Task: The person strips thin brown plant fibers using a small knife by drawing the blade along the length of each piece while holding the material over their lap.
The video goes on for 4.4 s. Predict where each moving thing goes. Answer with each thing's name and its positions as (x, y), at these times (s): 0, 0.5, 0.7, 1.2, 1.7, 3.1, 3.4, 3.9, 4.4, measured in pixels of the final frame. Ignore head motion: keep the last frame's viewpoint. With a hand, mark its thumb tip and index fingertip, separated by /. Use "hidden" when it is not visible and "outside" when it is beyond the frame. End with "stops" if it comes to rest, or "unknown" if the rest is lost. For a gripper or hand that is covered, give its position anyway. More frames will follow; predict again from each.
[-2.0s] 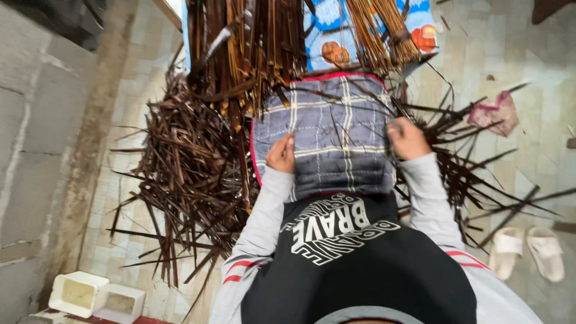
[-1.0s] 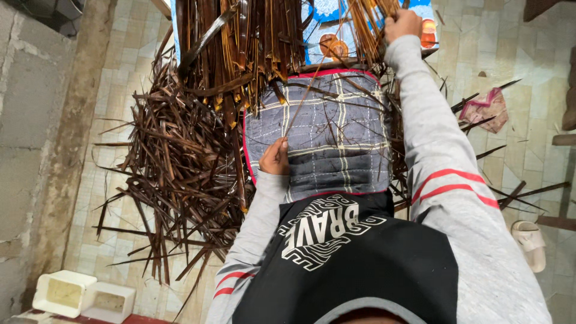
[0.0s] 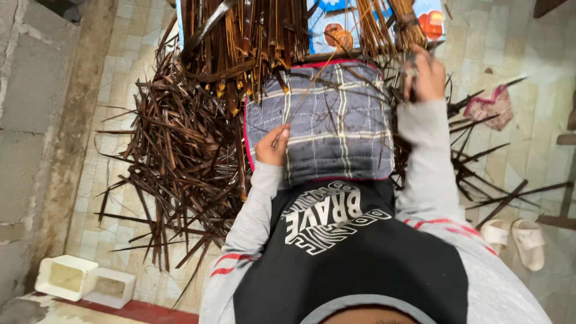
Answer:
small knife: (409, 70) (338, 133) (349, 124) (347, 122) (361, 122) (387, 110) (367, 116) (371, 114) (357, 126)
thin light-brown palm rib: (311, 88) (301, 49) (312, 55) (364, 95) (363, 102) (378, 97) (379, 91) (385, 89) (378, 104)
left hand: (287, 131)/(287, 125) (293, 109)/(297, 100) (298, 110)/(303, 104) (317, 134)/(324, 129) (296, 153)/(307, 148) (312, 135)/(317, 131) (318, 131)/(324, 125) (322, 132)/(329, 129) (324, 136)/(332, 134)
right hand: (418, 53)/(413, 45) (330, 141)/(331, 126) (350, 130)/(347, 115) (352, 130)/(341, 106) (364, 128)/(355, 99) (386, 114)/(386, 85) (366, 125)/(363, 96) (370, 125)/(364, 96) (359, 137)/(349, 112)

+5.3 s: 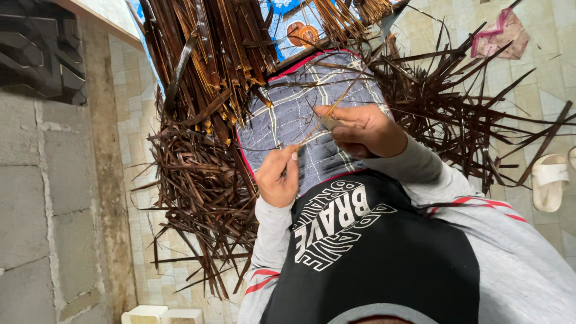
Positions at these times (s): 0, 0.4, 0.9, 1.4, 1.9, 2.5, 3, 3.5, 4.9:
small knife: (332, 124) (352, 105) (346, 111) (354, 104) (334, 122) (340, 115) (356, 100) (340, 117) (359, 98)
thin light-brown palm rib: (335, 106) (332, 112) (323, 119) (326, 123) (324, 128) (319, 128) stops
left hand: (293, 153)/(299, 147) (295, 160)/(301, 154) (287, 162)/(291, 155) (295, 161)/(300, 153) (294, 160)/(297, 151) (287, 162)/(290, 153) (293, 164)/(297, 158) stops
right hand: (337, 132)/(321, 110) (356, 115)/(342, 90) (346, 125)/(333, 88) (361, 117)/(343, 90) (340, 132)/(323, 112) (349, 124)/(331, 110) (360, 111)/(352, 96) (341, 134)/(330, 129) (363, 112)/(348, 84)

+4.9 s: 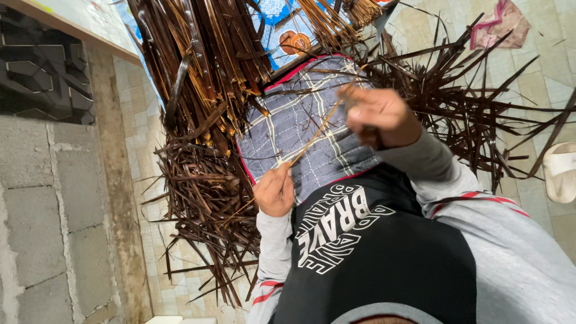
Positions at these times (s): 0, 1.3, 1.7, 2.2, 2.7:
small knife: (350, 103) (338, 115) (324, 128) (376, 73) (387, 77)
left hand: (287, 171)/(291, 166) (286, 166)/(289, 156) (283, 170)/(287, 159) (265, 175)/(269, 164) (243, 172)/(234, 171)
right hand: (355, 117)/(337, 91) (343, 123)/(326, 108) (329, 139)/(311, 124) (366, 94)/(353, 76) (372, 82)/(381, 84)

